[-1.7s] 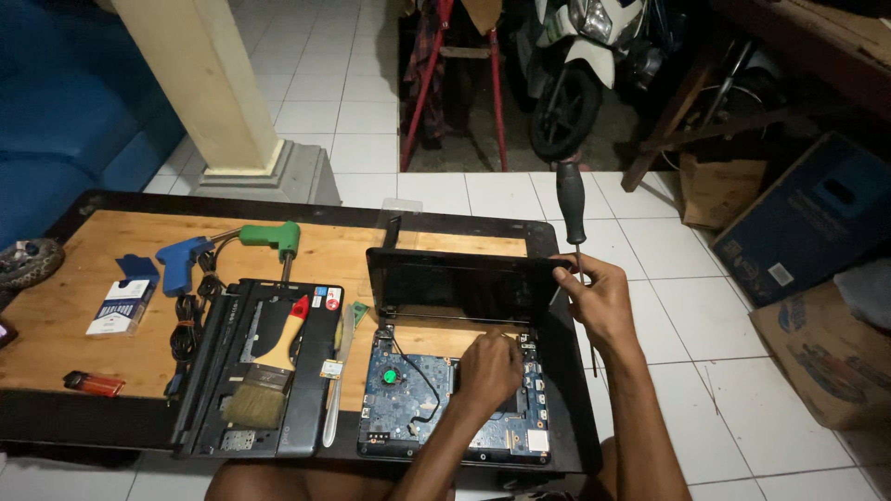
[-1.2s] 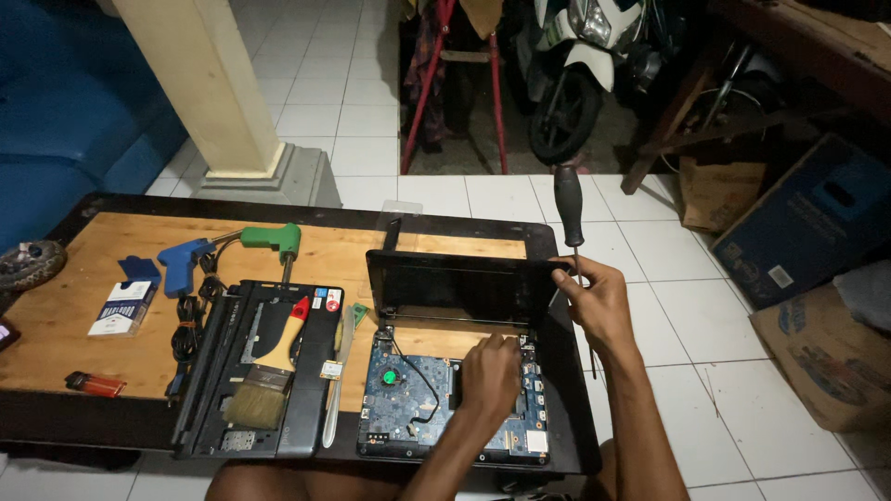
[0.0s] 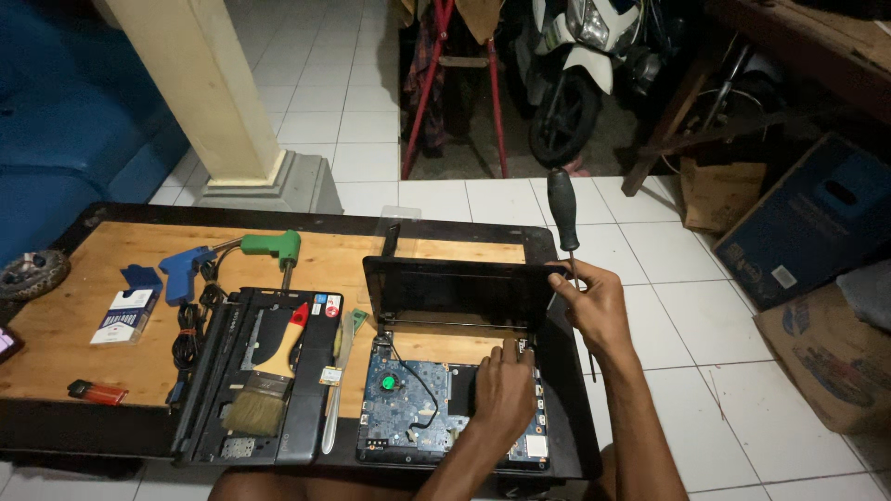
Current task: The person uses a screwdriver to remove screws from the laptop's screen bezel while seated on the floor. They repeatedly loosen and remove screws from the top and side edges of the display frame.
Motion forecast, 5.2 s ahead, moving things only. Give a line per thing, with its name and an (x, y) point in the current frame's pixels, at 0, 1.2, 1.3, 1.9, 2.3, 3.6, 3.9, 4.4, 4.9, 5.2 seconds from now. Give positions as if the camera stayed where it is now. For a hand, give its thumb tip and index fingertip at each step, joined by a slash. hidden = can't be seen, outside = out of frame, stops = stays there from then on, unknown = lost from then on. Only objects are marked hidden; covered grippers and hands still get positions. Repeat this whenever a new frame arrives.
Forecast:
left hand: (523, 384)/(527, 356) (521, 370)/(516, 359) (517, 363)/(513, 356) (511, 363)/(510, 360) (510, 362)/(509, 367) (515, 360)/(511, 363) (513, 362)/(510, 366) (515, 369)/(510, 368) (519, 376)/(514, 368) (519, 383)/(512, 377)

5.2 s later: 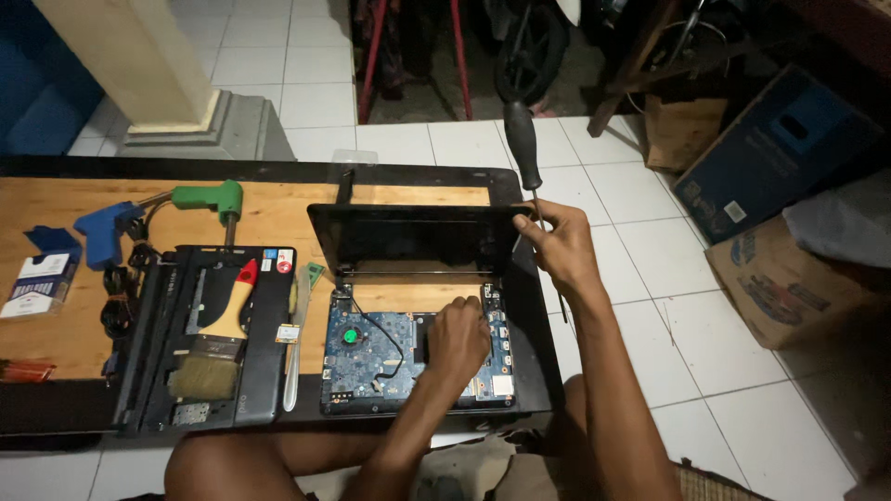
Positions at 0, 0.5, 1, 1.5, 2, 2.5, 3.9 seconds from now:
left hand: (484, 327)/(477, 323) (458, 327)/(468, 325) (477, 325)/(489, 320) (477, 321)/(486, 316) (486, 326)/(488, 320) stops

